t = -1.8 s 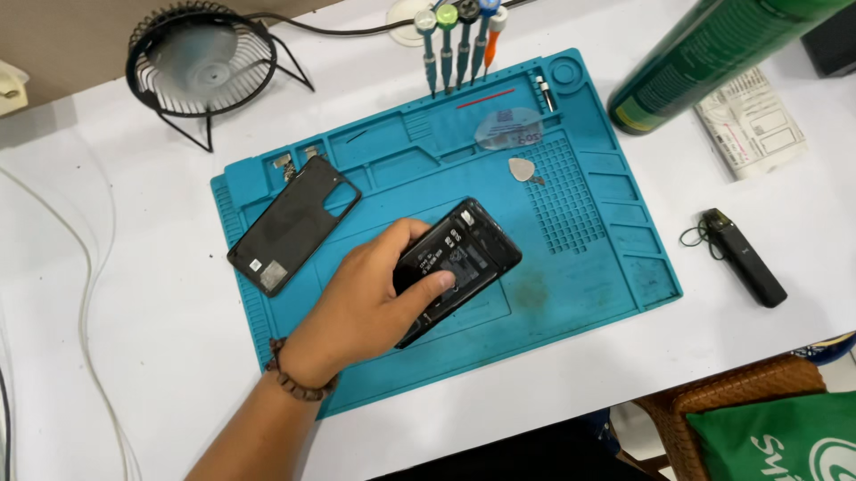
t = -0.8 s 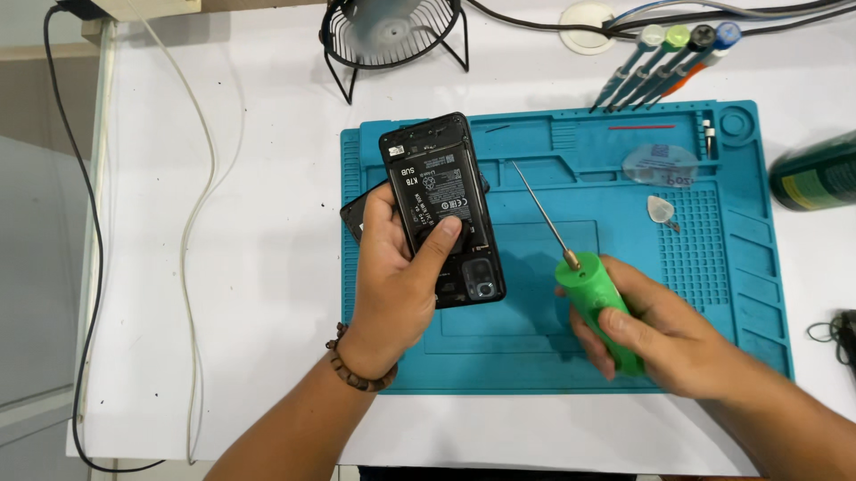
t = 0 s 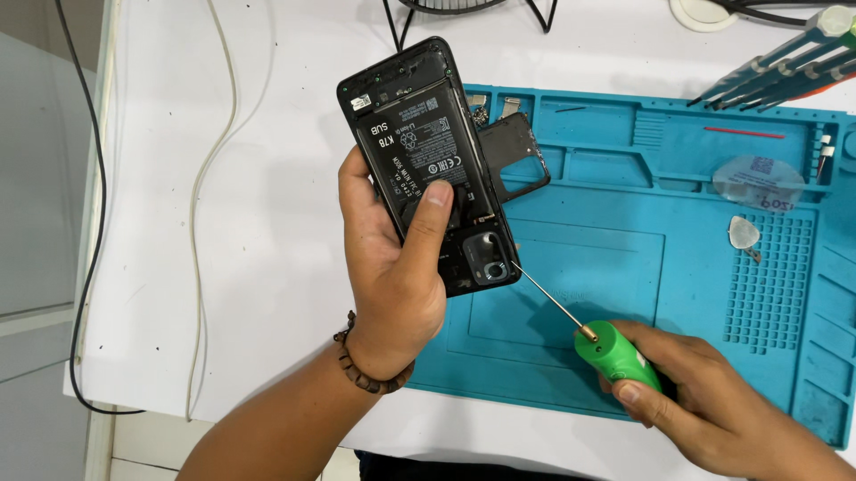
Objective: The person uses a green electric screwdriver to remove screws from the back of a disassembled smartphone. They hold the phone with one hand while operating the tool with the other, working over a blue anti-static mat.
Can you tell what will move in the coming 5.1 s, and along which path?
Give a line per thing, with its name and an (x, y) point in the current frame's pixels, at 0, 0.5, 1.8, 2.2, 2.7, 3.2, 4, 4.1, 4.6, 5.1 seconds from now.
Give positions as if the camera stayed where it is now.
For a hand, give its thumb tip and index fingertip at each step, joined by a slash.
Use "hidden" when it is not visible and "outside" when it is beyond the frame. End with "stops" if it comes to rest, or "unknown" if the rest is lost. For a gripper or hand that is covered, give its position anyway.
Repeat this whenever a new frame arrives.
black smartphone with exposed battery: (429, 170) (432, 170) (463, 183) (450, 181) (427, 179) (420, 181) (432, 188) (433, 189) (442, 196) (447, 207)
green electric screwdriver: (605, 350) (607, 351) (632, 334) (601, 360) (603, 353) (599, 354) (601, 352) (602, 352) (601, 349) (617, 344)
left hand: (435, 189)/(400, 134) (442, 191)/(402, 138) (470, 198)/(431, 148) (452, 200)/(420, 149) (432, 198)/(393, 144) (426, 203)/(389, 154) (440, 213)/(406, 160) (442, 213)/(407, 160) (448, 219)/(417, 171) (455, 235)/(421, 177)
right hand: (611, 379)/(581, 359) (616, 383)/(589, 364) (663, 391)/(601, 307) (617, 388)/(580, 378) (617, 381)/(575, 357) (615, 383)/(572, 363) (617, 380)/(571, 349) (618, 383)/(573, 347) (617, 380)/(572, 344) (638, 369)/(582, 335)

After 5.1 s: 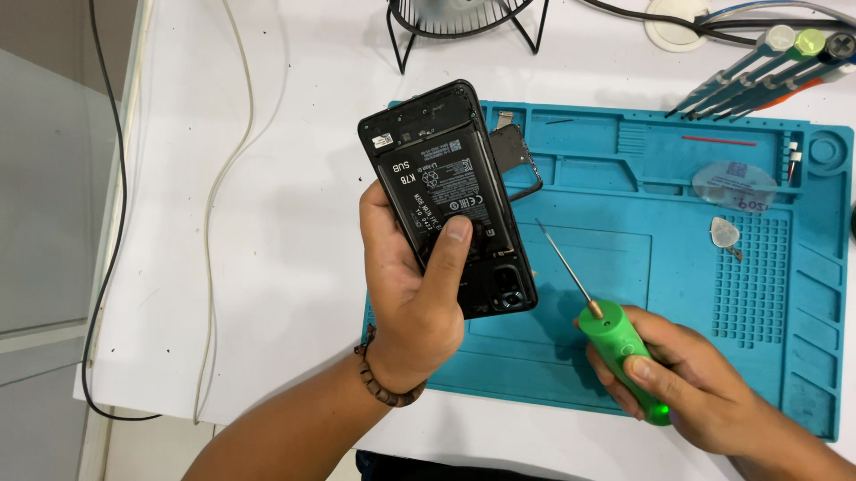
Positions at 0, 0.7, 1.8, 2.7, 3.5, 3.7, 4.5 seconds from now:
black smartphone with exposed battery: (448, 200) (451, 204) (471, 222) (482, 231) (485, 238) (481, 236) (488, 246)
left hand: (456, 224)/(424, 175) (461, 227)/(429, 178) (482, 241)/(454, 191) (492, 246)/(467, 194) (499, 253)/(468, 199) (494, 251)/(464, 194) (506, 264)/(462, 203)
right hand: (628, 355)/(576, 328) (616, 368)/(570, 341) (623, 362)/(578, 343) (625, 359)/(578, 337) (621, 364)/(573, 341) stops

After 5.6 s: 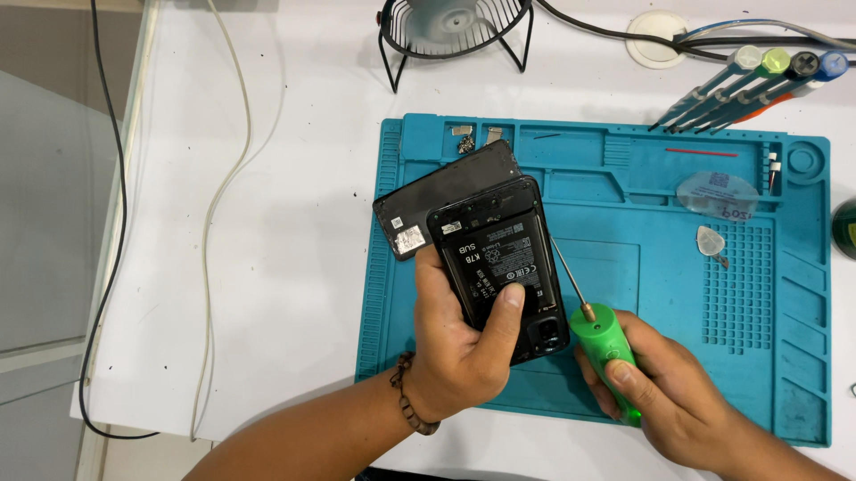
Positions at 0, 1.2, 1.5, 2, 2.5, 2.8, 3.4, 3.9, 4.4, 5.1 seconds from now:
black smartphone with exposed battery: (499, 273) (514, 272) (525, 265) (519, 259) (508, 260) (501, 258) (499, 260) (499, 261) (501, 267) (503, 270)
green electric screwdriver: (599, 335) (621, 320) (638, 310) (659, 298) (663, 297) (663, 297) (653, 301) (658, 298) (655, 298) (650, 298)
left hand: (513, 290)/(479, 228) (524, 283)/(504, 228) (527, 275)/(520, 215) (517, 258)/(519, 213) (517, 260)/(510, 231) (509, 259)/(499, 236) (510, 264)/(507, 230) (509, 267)/(505, 236) (514, 273)/(509, 244) (515, 278)/(510, 247)
right hand: (612, 361)/(571, 340) (631, 347)/(590, 316) (646, 338)/(609, 305) (661, 331)/(641, 301) (667, 333)/(650, 283) (667, 334)/(655, 280) (656, 339)/(648, 281) (660, 335)/(652, 280) (659, 336)/(650, 279) (653, 337)/(648, 280)

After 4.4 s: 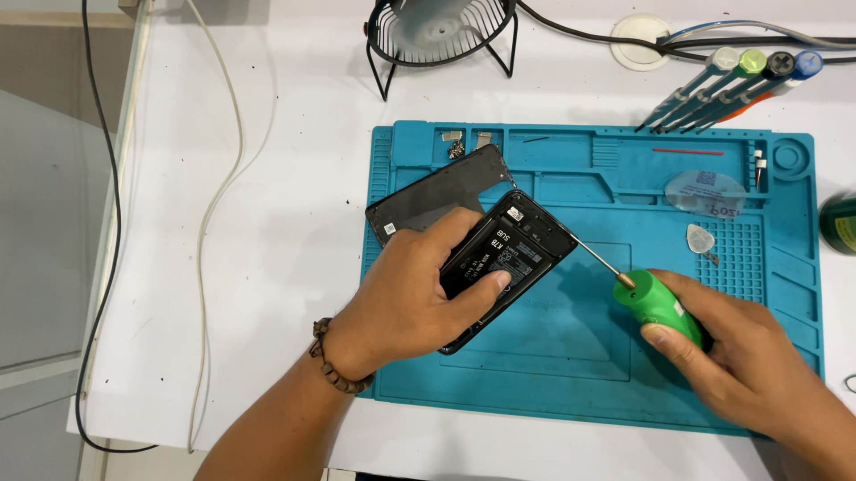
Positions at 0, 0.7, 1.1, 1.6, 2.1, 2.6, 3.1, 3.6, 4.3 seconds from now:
black smartphone with exposed battery: (490, 271) (492, 274) (493, 277) (495, 281) (497, 284) stops
green electric screwdriver: (646, 298) (641, 298) (638, 300) stops
left hand: (502, 277)/(498, 249) (503, 282)/(499, 252) (505, 285)/(500, 253) (508, 288)/(496, 263) (514, 293)/(503, 265) stops
right hand: (651, 336)/(641, 279) (646, 337)/(639, 281) (643, 337)/(633, 282) (641, 338)/(633, 285) (634, 341)/(623, 287) stops

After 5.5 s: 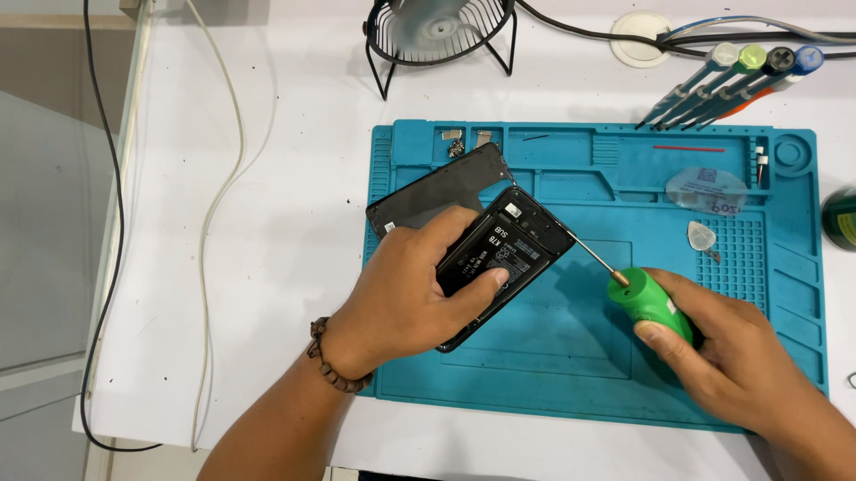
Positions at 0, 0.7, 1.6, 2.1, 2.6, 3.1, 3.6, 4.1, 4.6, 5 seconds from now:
black smartphone with exposed battery: (488, 267) (494, 262) (495, 273) (527, 328) (552, 316) (542, 242) (417, 198) stops
green electric screwdriver: (638, 295) (639, 296) (632, 299) (671, 282) (690, 270) (648, 315) (598, 337) stops
left hand: (499, 274)/(492, 246) (502, 253)/(498, 222) (510, 277)/(498, 251) (543, 341)/(541, 303) (522, 285)/(556, 241) (541, 270)/(526, 198) (418, 191)/(409, 162) (422, 200)/(411, 166) (424, 203)/(413, 167) (427, 205)/(418, 169)
right hand: (643, 330)/(632, 282) (641, 329)/(623, 284) (640, 338)/(636, 284) (643, 329)/(639, 271) (650, 316)/(648, 272) (607, 359)/(611, 308) (609, 374)/(587, 310) (602, 378)/(580, 315) stops

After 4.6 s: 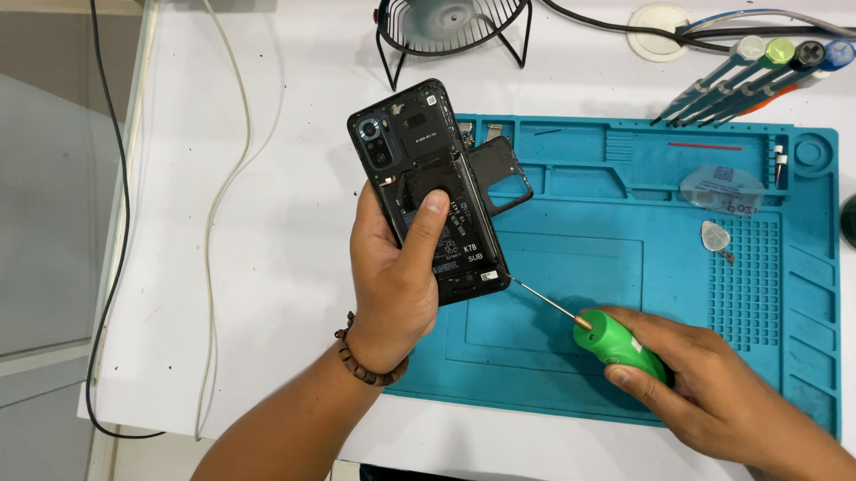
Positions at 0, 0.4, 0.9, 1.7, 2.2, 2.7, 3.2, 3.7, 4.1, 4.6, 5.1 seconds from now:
black smartphone with exposed battery: (428, 194) (431, 195) (427, 196) (431, 202) (424, 209) (402, 206) (401, 216) (417, 216) (427, 218) (432, 223) (437, 224)
left hand: (436, 196)/(424, 159) (439, 199)/(430, 162) (434, 200)/(422, 166) (438, 208)/(426, 170) (431, 218)/(413, 175) (406, 220)/(380, 177) (409, 229)/(373, 180) (422, 226)/(403, 182) (436, 231)/(418, 188) (444, 236)/(419, 189) (443, 235)/(424, 190)
right hand: (614, 374)/(592, 313) (612, 375)/(590, 317) (610, 374)/(589, 314) (611, 369)/(590, 315) (605, 371)/(581, 325) stops

